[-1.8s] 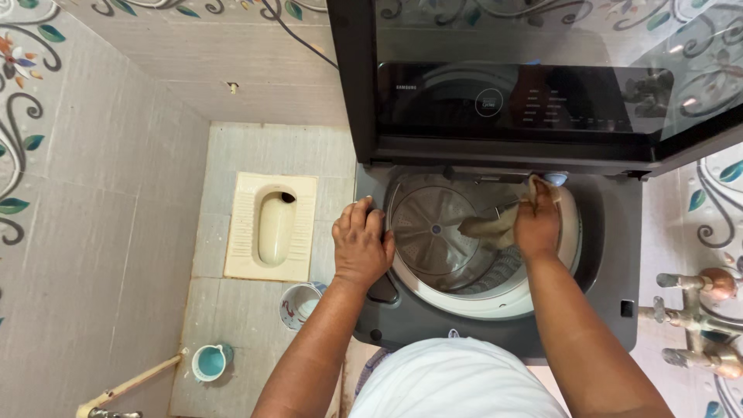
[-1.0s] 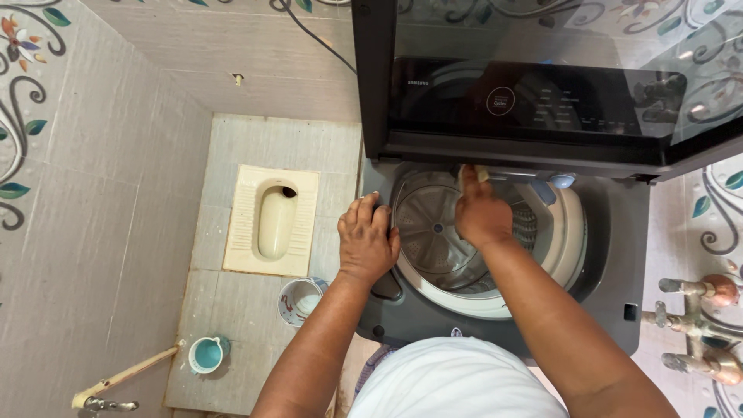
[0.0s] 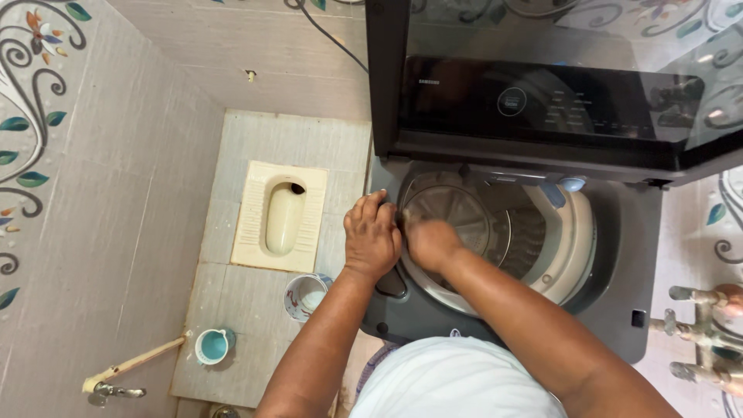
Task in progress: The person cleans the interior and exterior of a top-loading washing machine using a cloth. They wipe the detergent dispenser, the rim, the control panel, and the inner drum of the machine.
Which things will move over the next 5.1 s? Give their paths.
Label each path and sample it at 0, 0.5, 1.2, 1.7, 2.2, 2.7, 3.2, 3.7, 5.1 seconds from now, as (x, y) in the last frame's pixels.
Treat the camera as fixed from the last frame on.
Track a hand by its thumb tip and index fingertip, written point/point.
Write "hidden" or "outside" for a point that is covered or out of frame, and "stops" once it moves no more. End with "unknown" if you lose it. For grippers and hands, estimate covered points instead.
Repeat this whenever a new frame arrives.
beige cleaning cloth: (412, 217) (491, 296) (574, 291) stops
left hand: (392, 227)/(394, 207) (393, 224)/(394, 205) (456, 204)/(440, 198) (467, 174)/(456, 172) (472, 179)/(459, 185) (474, 193)/(460, 201) (470, 193)/(457, 194) (476, 199)/(460, 197) (443, 195)/(448, 191)
right hand: (411, 235)/(410, 228) (506, 313)/(486, 287) (617, 304)/(625, 293) (616, 308)/(624, 297) (617, 307)/(625, 296) (617, 307)/(625, 296) (616, 308)/(625, 298) (618, 308)/(626, 297) (622, 309)/(633, 300)

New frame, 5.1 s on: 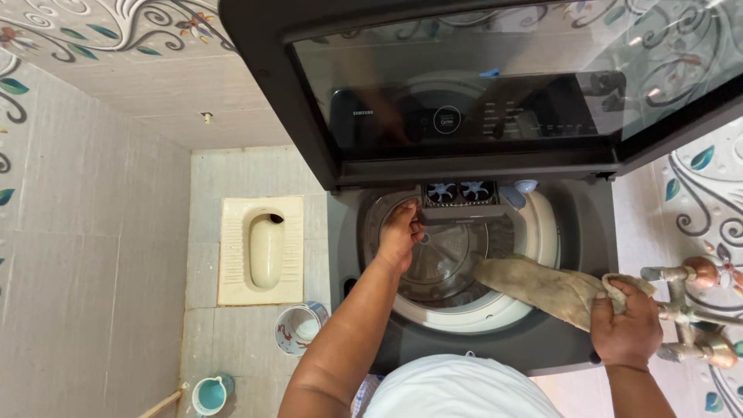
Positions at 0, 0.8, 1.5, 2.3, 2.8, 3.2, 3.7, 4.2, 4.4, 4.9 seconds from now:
beige cleaning cloth: (555, 290) (554, 290) (550, 286) (496, 203) (475, 195) (456, 191) (459, 192) (456, 195) (465, 214) (482, 195)
grey detergent drawer with blue inserts: (461, 199) (460, 203) (462, 199) (458, 197) (450, 197) (446, 198) (445, 198) (447, 197) stops
left hand: (412, 208)/(418, 203) (417, 192)/(425, 192) (430, 194)/(430, 189) (443, 210)/(433, 189) stops
right hand: (601, 297)/(611, 287) (602, 296)/(612, 292) (590, 281)/(596, 271) (499, 198)/(495, 190) (479, 198)/(483, 203) (459, 195)/(457, 191) (467, 205)/(469, 206) (456, 198)/(463, 199) (473, 194)/(474, 186) (483, 195)/(485, 187)

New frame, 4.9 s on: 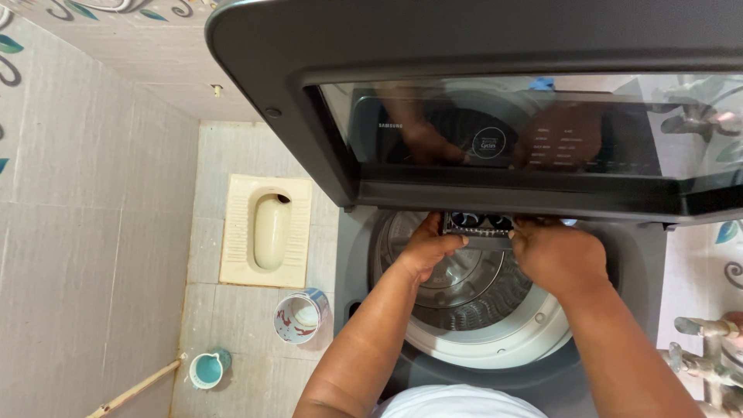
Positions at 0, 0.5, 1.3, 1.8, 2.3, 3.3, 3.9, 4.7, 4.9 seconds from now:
beige cleaning cloth: (515, 232) (519, 273) (512, 267) (449, 233) (538, 253) (531, 254) (532, 276) (478, 343) (426, 290)
left hand: (464, 240)/(461, 214) (462, 235)/(457, 213) (440, 210)/(451, 203) (433, 209)/(452, 206) (440, 207)/(456, 207) (445, 216)/(449, 204) (442, 215)/(448, 207) (474, 344)/(467, 334) (418, 270)/(428, 272)
right hand: (517, 234)/(519, 222) (539, 269)/(553, 241) (528, 237)/(535, 229) (440, 240)/(450, 234) (545, 238)/(544, 234) (554, 234)/(542, 249) (564, 266)/(555, 256) (510, 353)/(507, 331) (593, 343)/(604, 322)

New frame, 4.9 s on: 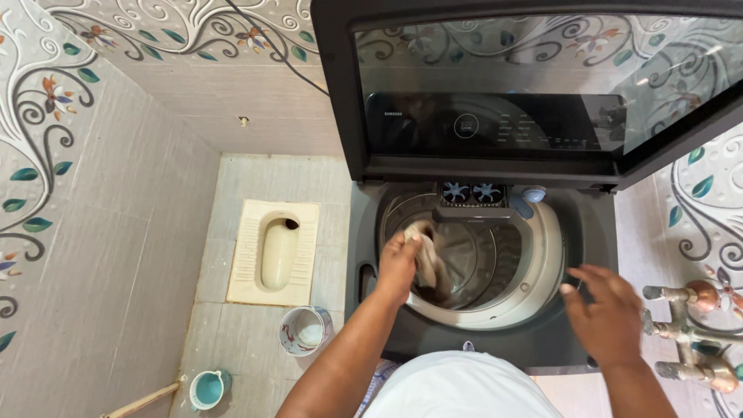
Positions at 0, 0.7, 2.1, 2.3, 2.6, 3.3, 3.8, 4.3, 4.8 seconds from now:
beige cleaning cloth: (426, 255) (427, 201) (469, 203) (468, 209) (440, 224) (447, 208) (469, 208) (494, 204) (480, 208)
left hand: (419, 238)/(427, 241) (430, 205)/(432, 203) (468, 203)/(470, 199) (462, 208)/(467, 205) (423, 215)/(426, 206) (398, 195)/(441, 177) (422, 199)/(460, 182) (454, 197)/(483, 179) (431, 196)/(471, 181)
right hand: (564, 289)/(572, 272) (561, 302)/(572, 296) (560, 301)/(569, 295) stops

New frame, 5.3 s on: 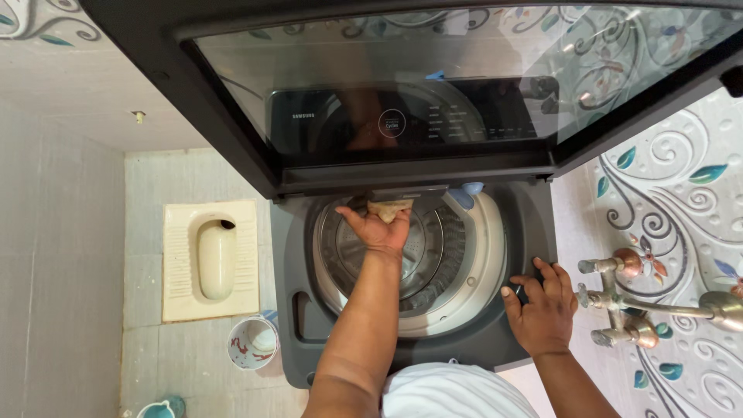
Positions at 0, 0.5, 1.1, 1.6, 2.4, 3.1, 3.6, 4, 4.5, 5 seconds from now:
beige cleaning cloth: (389, 209) (418, 205) (437, 201) (396, 213) (390, 218) (400, 200) (393, 263) (216, 417) (191, 403) (299, 258)
left hand: (336, 210)/(374, 176) (370, 196)/(407, 171) (392, 194)/(429, 173) (343, 211)/(385, 181) (366, 205)/(376, 206) (415, 184)/(411, 192) (393, 242)/(389, 240) outside (253, 355)/(246, 354) (335, 284)/(333, 260)
right hand: (504, 290)/(514, 282) (505, 288)/(516, 282) (504, 287)/(516, 280) (505, 289)/(515, 280) (505, 289)/(515, 282) (508, 288)/(517, 281) (510, 284)/(518, 277) (514, 283)/(522, 275) stops

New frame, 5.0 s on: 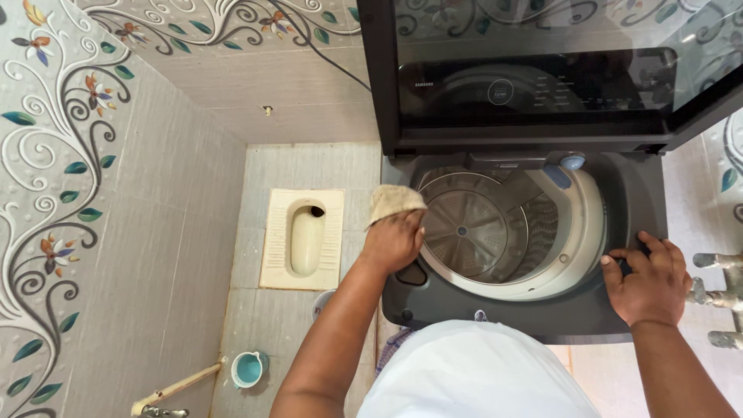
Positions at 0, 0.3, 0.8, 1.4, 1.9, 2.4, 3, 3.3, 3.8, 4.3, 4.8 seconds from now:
beige cleaning cloth: (392, 204) (395, 181) (390, 180) (391, 169) (387, 170) (390, 167) (388, 180) (375, 164) (369, 209) (379, 262) (380, 239)
left hand: (422, 229)/(421, 210) (434, 209)/(421, 179) (438, 208)/(415, 167) (437, 197)/(414, 158) (435, 201)/(405, 159) (431, 202)/(414, 167) (432, 219)/(410, 176) (426, 193)/(384, 162) (396, 231)/(383, 200) (399, 293)/(399, 263) (447, 295)/(415, 238)

